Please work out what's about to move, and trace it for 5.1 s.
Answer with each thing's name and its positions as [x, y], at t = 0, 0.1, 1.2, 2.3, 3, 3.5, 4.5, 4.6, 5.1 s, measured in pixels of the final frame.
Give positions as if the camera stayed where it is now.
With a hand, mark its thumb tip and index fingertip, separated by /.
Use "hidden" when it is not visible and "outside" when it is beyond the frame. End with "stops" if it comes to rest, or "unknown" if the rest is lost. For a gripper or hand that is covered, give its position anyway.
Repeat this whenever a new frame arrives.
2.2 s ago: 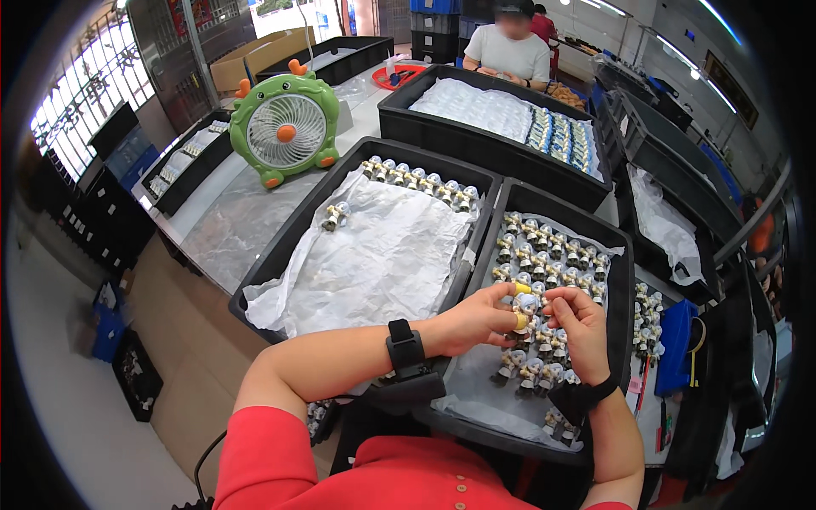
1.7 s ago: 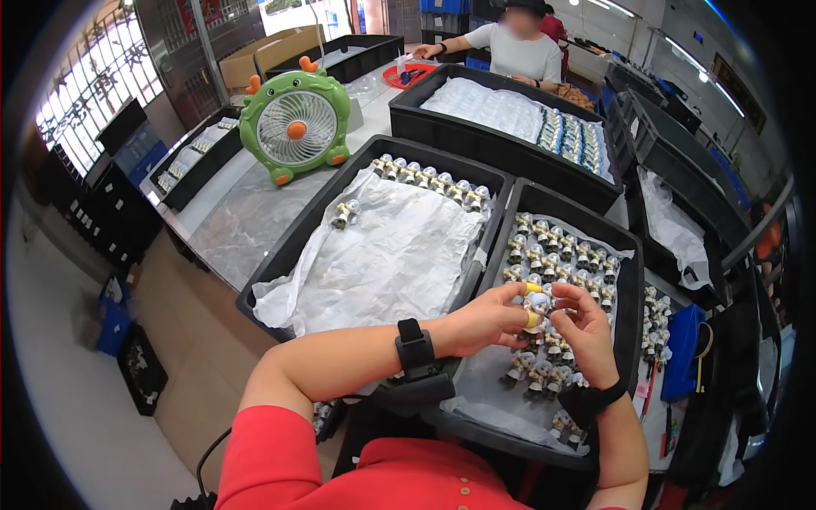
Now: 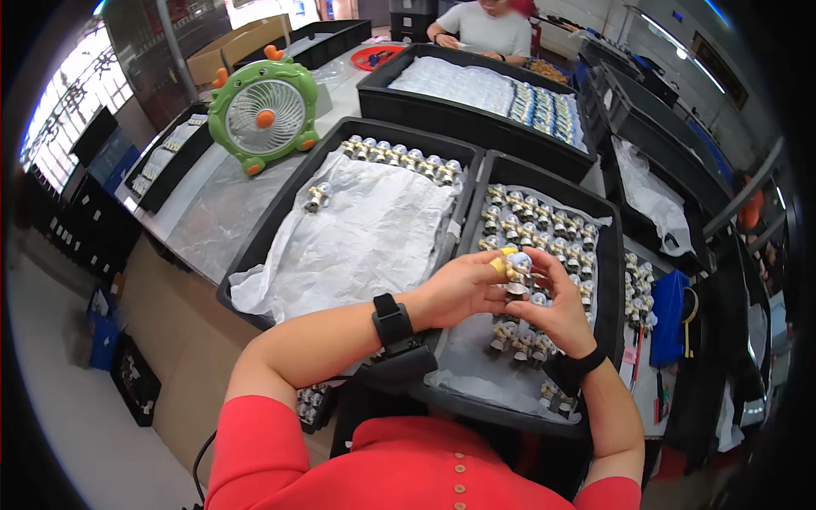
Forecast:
small white and gold figurine: [518, 273] [519, 273] [523, 277] [535, 270] stops
left hand: [506, 267]/[525, 258] [505, 266]/[524, 257] [515, 272]/[525, 259] [330, 340]/[347, 332] [340, 304]/[372, 288] [357, 273]/[357, 265] [344, 217]/[358, 195] stops
right hand: [511, 308]/[527, 252] [511, 307]/[528, 250] [516, 297]/[525, 257] [531, 286]/[539, 251] stops

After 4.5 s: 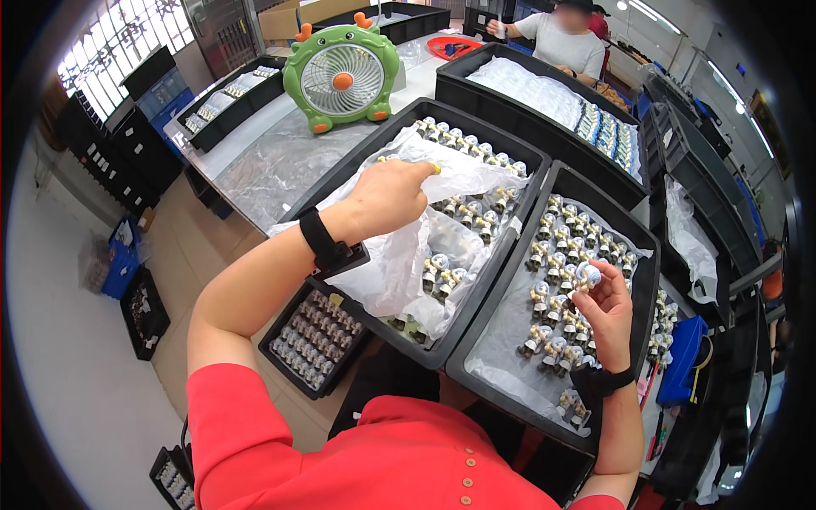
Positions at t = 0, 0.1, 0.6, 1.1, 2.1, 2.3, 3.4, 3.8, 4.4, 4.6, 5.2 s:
white tissue liner sheet: [408, 217] [407, 219] [408, 218] [411, 225] [418, 236] [418, 236] [424, 231] [423, 231] [422, 231] [422, 231] [413, 231]
left hand: [414, 189]/[430, 172] [415, 190]/[430, 173] [414, 188]/[431, 172] [416, 199]/[442, 182] [455, 246]/[486, 233] [473, 159]/[497, 120] [369, 235]/[385, 236] [358, 250]/[385, 245] [350, 255]/[382, 240] [349, 259]/[383, 248] [351, 277]/[363, 258]

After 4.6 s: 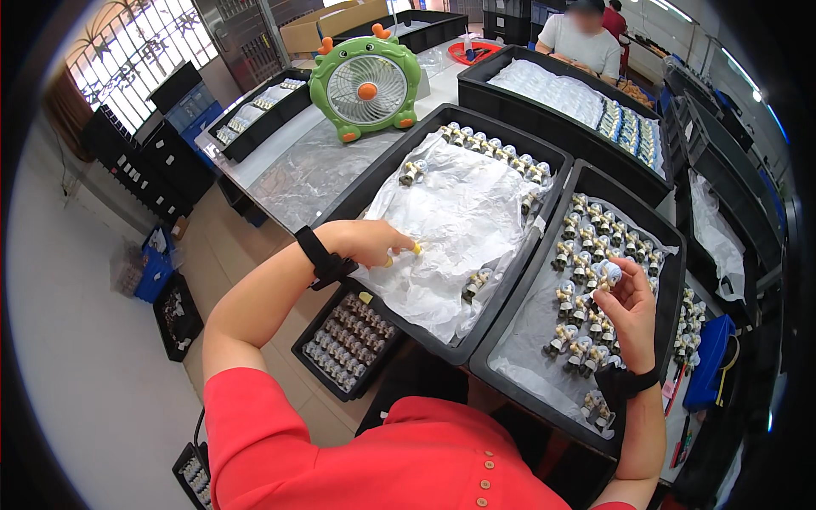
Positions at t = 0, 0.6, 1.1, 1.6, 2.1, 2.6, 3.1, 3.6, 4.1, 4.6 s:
small white and gold figurine: [607, 278] [603, 278] [601, 279] [604, 276] [596, 281] [592, 276] stops
white tissue liner sheet: [450, 233] [442, 234] [440, 230] [438, 219] stops
left hand: [379, 261]/[412, 250] [381, 278]/[393, 260] [386, 280]/[396, 258] [581, 285]/[591, 246] [597, 290]/[595, 277] [590, 265]/[600, 266] [589, 267]/[601, 268] [593, 269]/[603, 268] [592, 276]/[603, 269] [593, 276]/[604, 269]
right hand: [600, 294]/[611, 261] [596, 296]/[609, 261] [594, 297]/[606, 263] [595, 294]/[607, 262] [591, 295]/[601, 265] [585, 303]/[604, 259] [582, 311]/[602, 258] stops

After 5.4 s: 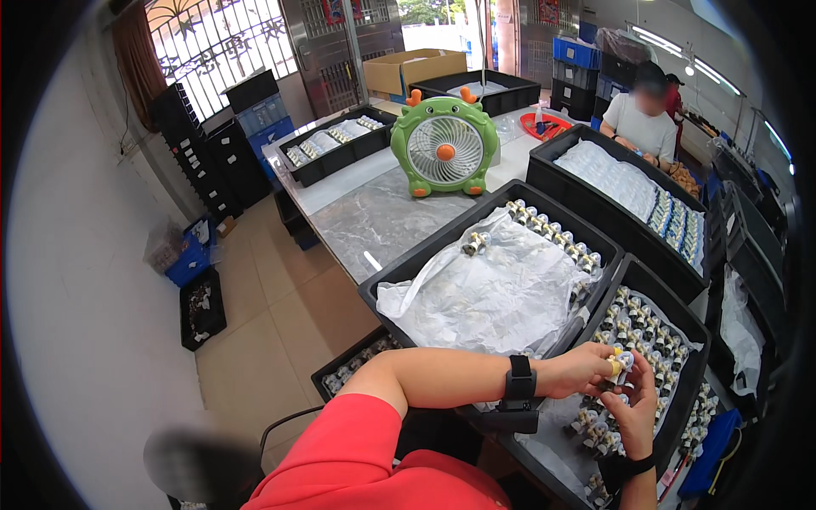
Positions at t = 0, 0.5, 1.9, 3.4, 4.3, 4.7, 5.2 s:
small white and gold figurine: [620, 367] [617, 367] [616, 368] [613, 367] [601, 358] stops
left hand: [619, 369]/[630, 363] [617, 370]/[627, 364] [617, 369]/[625, 365] [615, 370]/[623, 365] [594, 355]/[607, 354] stops
right hand: [605, 396]/[632, 352] [603, 396]/[631, 352] [603, 396]/[629, 353] [601, 396]/[627, 353] [584, 386]/[615, 343] stops

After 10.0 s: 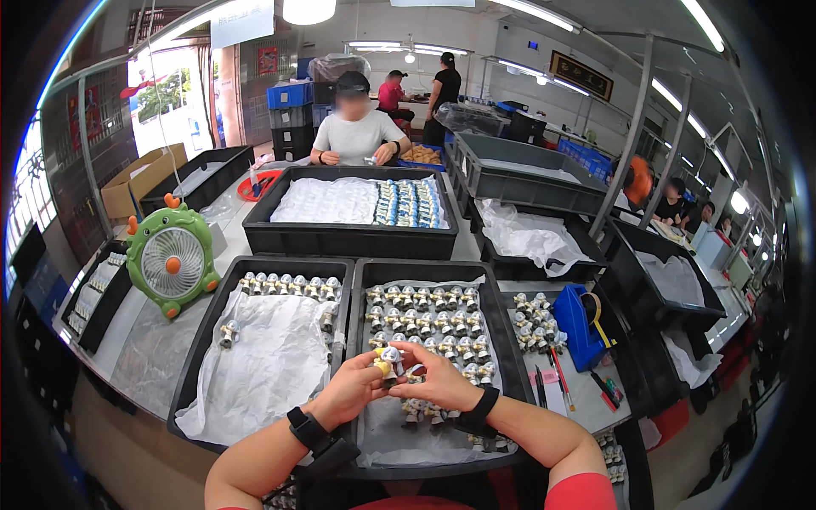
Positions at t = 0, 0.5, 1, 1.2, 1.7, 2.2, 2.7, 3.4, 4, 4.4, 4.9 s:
right hand: [394, 392]/[391, 345] [395, 393]/[392, 345] [394, 393]/[392, 345] [394, 393]/[393, 345] [395, 393]/[394, 344] [395, 393]/[393, 345] [395, 392]/[393, 344] [606, 237]/[631, 210] [408, 343]/[410, 312] [392, 380]/[393, 344] [392, 393]/[390, 347]

